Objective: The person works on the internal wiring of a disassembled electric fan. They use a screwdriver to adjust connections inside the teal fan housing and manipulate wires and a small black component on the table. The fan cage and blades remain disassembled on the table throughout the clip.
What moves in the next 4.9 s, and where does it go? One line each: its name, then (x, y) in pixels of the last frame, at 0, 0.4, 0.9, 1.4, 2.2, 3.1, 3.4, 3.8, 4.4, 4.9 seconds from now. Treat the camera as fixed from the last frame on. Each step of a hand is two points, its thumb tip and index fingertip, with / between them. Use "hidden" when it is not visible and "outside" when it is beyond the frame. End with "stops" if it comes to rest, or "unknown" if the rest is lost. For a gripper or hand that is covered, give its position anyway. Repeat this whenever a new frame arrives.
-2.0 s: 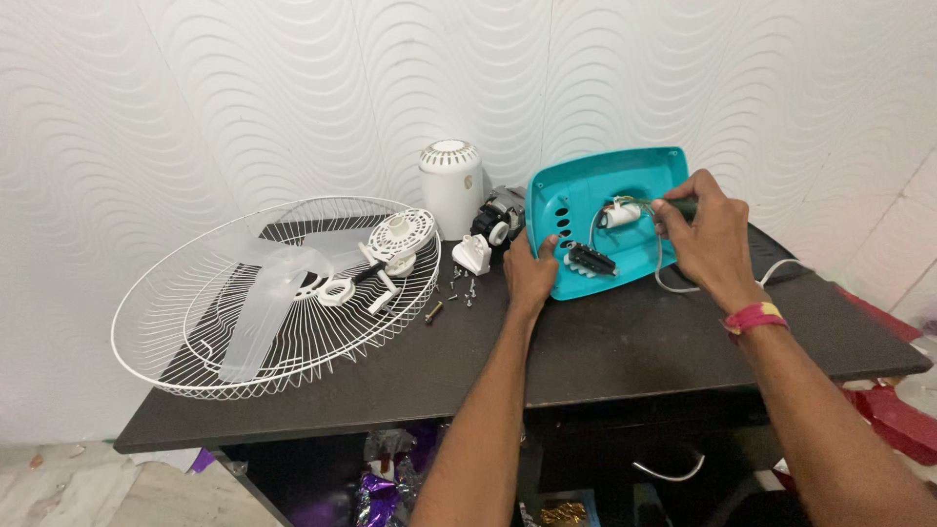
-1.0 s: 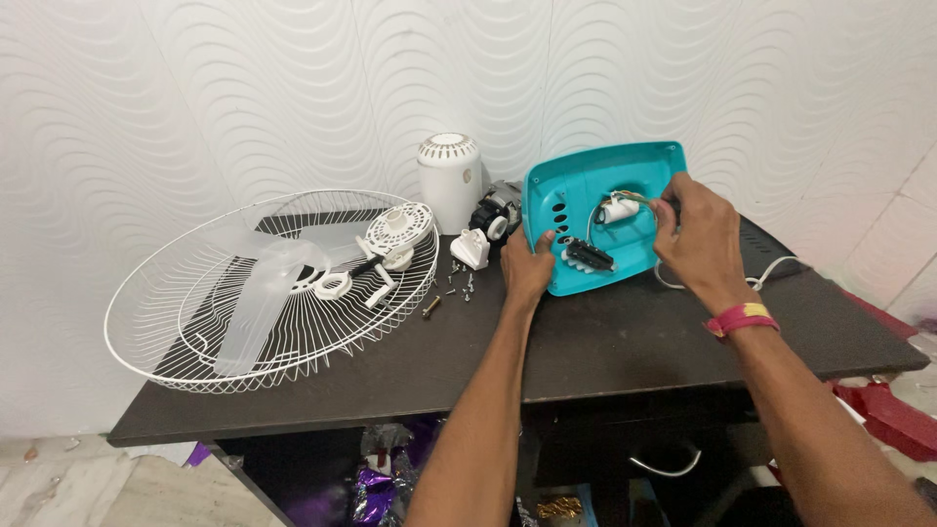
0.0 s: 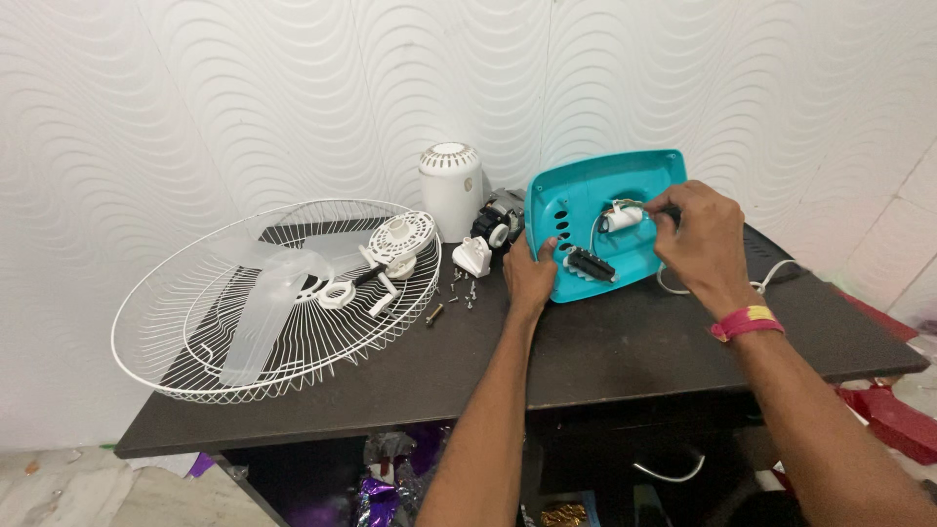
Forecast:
green-handled screwdriver: (654, 206) (643, 205) (645, 205) (653, 209) (645, 210) (632, 197) (620, 207) (632, 205) (630, 204) (648, 212)
right hand: (661, 212)/(652, 208) (649, 209)/(656, 204) (655, 199)/(670, 198) (648, 213)/(657, 202) (667, 219)/(654, 221) (622, 204)/(634, 209) (635, 219)/(638, 212) (624, 208)/(641, 211) (623, 216)/(635, 207) (635, 214)/(645, 209)

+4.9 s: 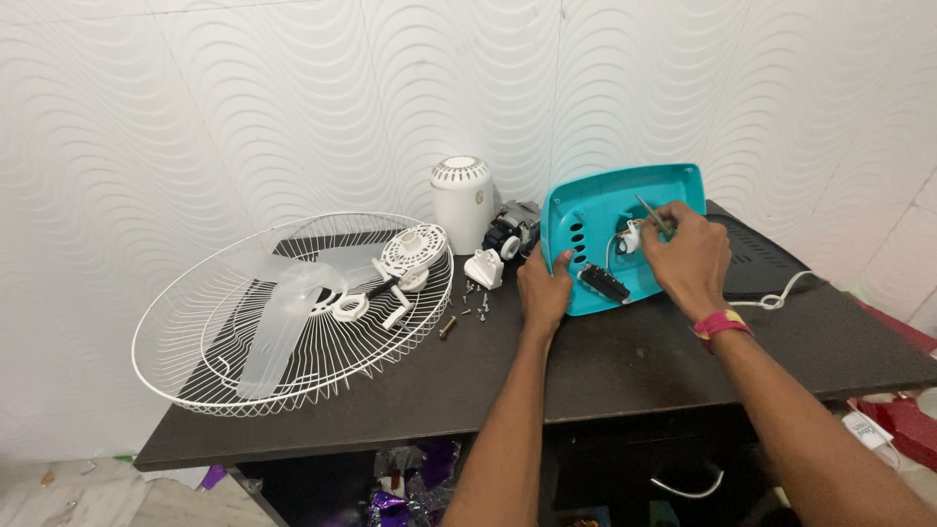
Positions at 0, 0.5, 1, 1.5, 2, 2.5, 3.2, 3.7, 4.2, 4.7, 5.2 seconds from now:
green-handled screwdriver: (659, 221) (645, 251) (660, 241) (670, 260) (702, 264) (673, 266) (632, 296) (638, 296) (640, 294) (657, 288) (686, 233)
white cylindrical capacitor: (630, 239) (627, 235) (629, 239) (646, 287) (667, 311) hidden hidden hidden hidden hidden (665, 312)
white knotted power cord: (773, 300) (773, 300) (773, 300) (788, 307) (822, 354) (803, 366) stops
left hand: (569, 250)/(557, 238) (570, 250)/(558, 240) (569, 250)/(555, 241) (568, 250)/(557, 243) (567, 249)/(553, 246) (616, 271)/(614, 253) (535, 279)/(533, 273) (472, 326)/(473, 324) (474, 318)/(468, 320) (509, 293)/(506, 287) (571, 271)/(550, 222)
right hand: (646, 224)/(656, 219) (631, 247)/(633, 232) (641, 238)/(645, 233) (655, 261)/(664, 256) (693, 258)/(700, 252) (637, 255)/(631, 257) (616, 288)/(613, 277) (616, 287)/(620, 272) (620, 289)/(622, 278) (640, 279)/(653, 264) (657, 237)/(675, 247)

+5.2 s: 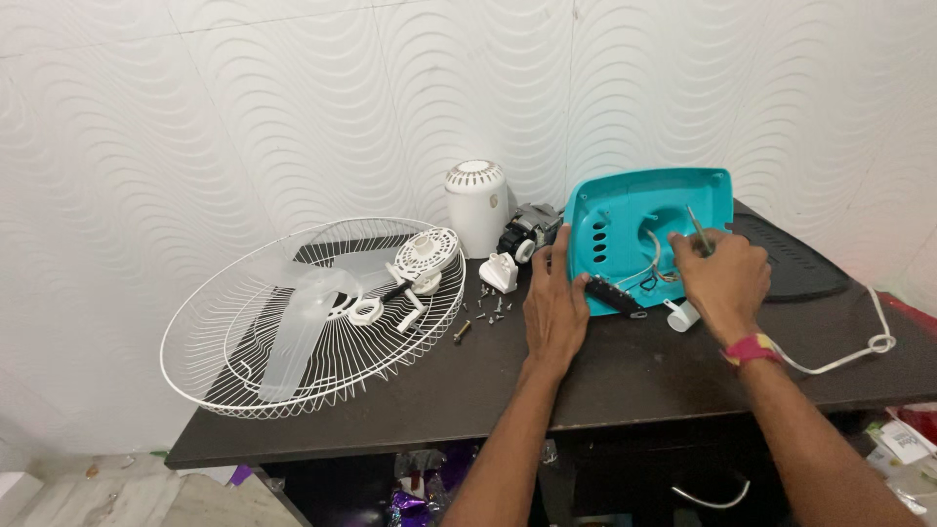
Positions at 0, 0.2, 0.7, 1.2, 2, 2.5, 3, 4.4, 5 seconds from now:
teal fan base housing: (647, 237) (642, 237) (653, 251) (651, 253) (664, 253) (671, 252) (665, 247) (688, 230) (688, 230)
green-handled screwdriver: (703, 234) (673, 230) (720, 241) (755, 317) (780, 288) (795, 271) (796, 278) (739, 269) (767, 257)
black push-button switch block: (613, 296) (613, 296) (663, 321) (681, 385) (743, 335) (683, 336) (698, 336) (680, 332) (659, 321)
white cylindrical capacitor: (682, 316) (682, 316) (692, 332) (710, 400) hidden hidden hidden (689, 352) (690, 345)
white sleeved cable with colored wire ends: (656, 246) (650, 240) (698, 238) (728, 239) (888, 32) (764, 169) (816, 211) (713, 190) (712, 200)
white knotted power cord: (814, 370) (814, 370) (846, 374) (868, 394) (857, 383) (851, 379) (891, 390) (872, 390) (862, 385)
left hand: (583, 273)/(561, 225) (568, 286)/(578, 220) (583, 291)/(571, 241) (583, 295)/(572, 241) (598, 299)/(585, 240) (606, 303)/(588, 262) (585, 285)/(583, 257) (649, 302)/(624, 281) (648, 322)/(642, 296)
right hand: (672, 239)/(692, 248) (650, 250)/(674, 250) (708, 249)/(707, 231) (741, 305)/(727, 291) (915, 259)/(874, 265) (770, 255)/(768, 250) (770, 263)/(778, 259) (711, 253)/(730, 251) (756, 263)/(735, 250)

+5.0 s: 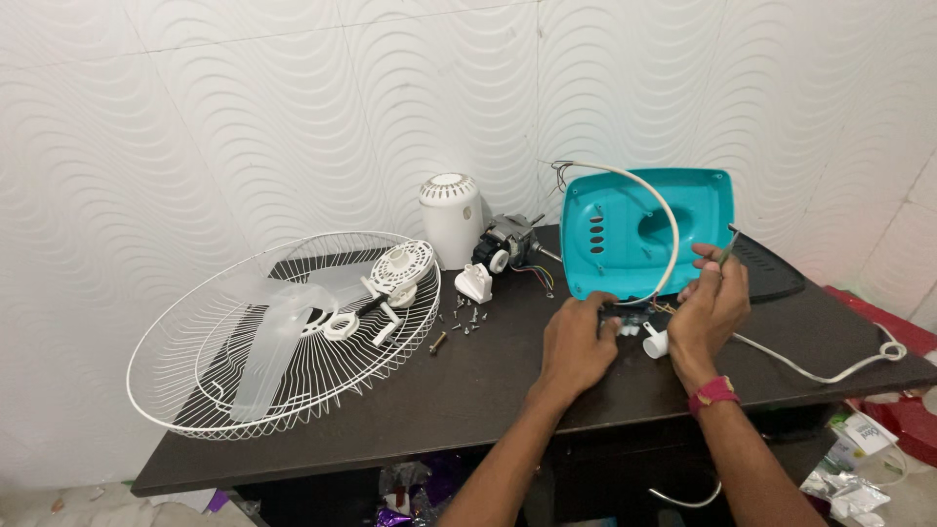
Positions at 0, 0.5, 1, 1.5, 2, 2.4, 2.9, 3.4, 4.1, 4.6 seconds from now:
green-handled screwdriver: (725, 256) (603, 337) (574, 353) (586, 357) stops
black push-button switch block: (625, 322) (571, 303) (540, 299) (569, 313) stops
white cylindrical capacitor: (656, 344) hidden hidden hidden hidden hidden hidden hidden (675, 331) (675, 331)
white sleeved cable with colored wire ends: (663, 203) (646, 206) (624, 205) (609, 205) (604, 212) stops
white knotted power cord: (813, 376) (798, 362) (772, 353) (793, 369) stops
left hand: (616, 324)/(610, 298) (555, 292)/(550, 273) (528, 296)/(538, 278) (562, 293)/(577, 282) (585, 314)/(583, 288) (575, 308)/(578, 288) stops
right hand: (714, 262)/(695, 250) (597, 342)/(592, 332) (571, 345)/(579, 329) (587, 314)/(588, 302) (598, 306)/(595, 299) (597, 309)/(597, 301) (597, 308)/(599, 301) (592, 307)/(596, 298) (597, 303)/(597, 293) (590, 311)/(591, 304)

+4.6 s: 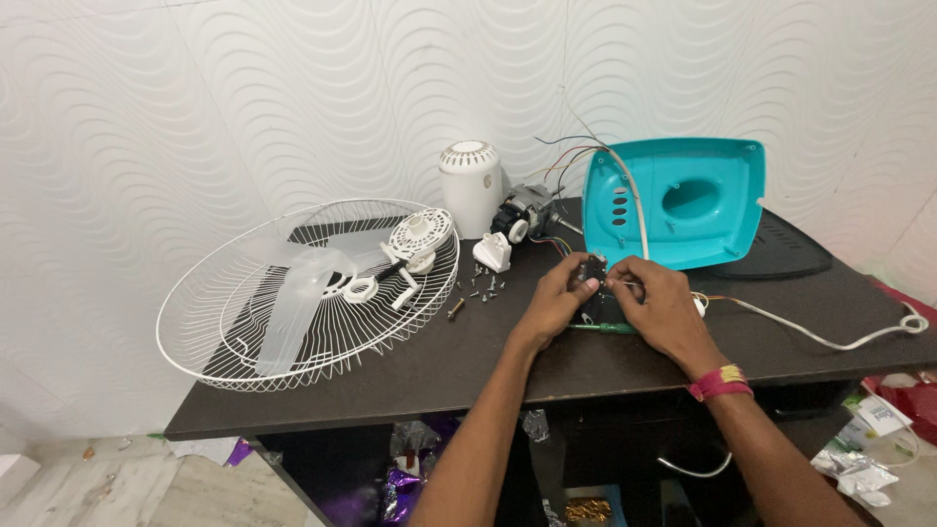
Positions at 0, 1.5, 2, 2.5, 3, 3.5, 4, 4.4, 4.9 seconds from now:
left hand: (596, 283)/(597, 262) (597, 285)/(599, 264) (602, 295)/(616, 263) (603, 297)/(619, 265) (601, 289)/(605, 261) (600, 290)/(600, 260) (601, 290)/(600, 260) (602, 291)/(602, 263) (597, 301)/(609, 270)

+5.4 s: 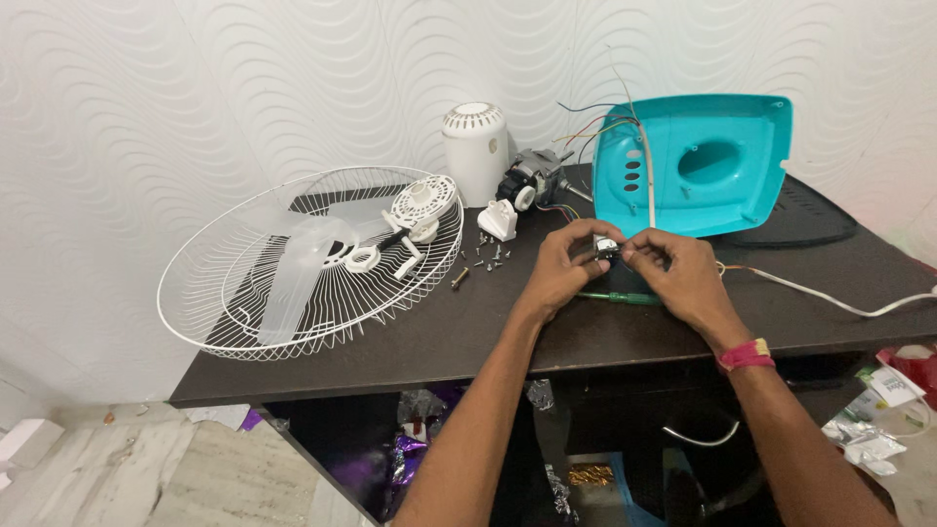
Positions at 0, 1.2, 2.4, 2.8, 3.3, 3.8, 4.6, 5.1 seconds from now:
left hand: (606, 270)/(618, 239) (611, 268)/(620, 235) (617, 258)/(622, 236) (613, 250)/(619, 230) (618, 253)/(623, 228) (619, 251)/(621, 227) (612, 247)/(622, 228) (607, 242)/(614, 219)
right hand: (627, 254)/(626, 253) (638, 252)/(637, 253) (640, 246)/(640, 241) (644, 247)/(642, 233) (640, 245)/(642, 240) (640, 245)/(635, 236) (637, 250)/(639, 245) (673, 224)/(658, 218)

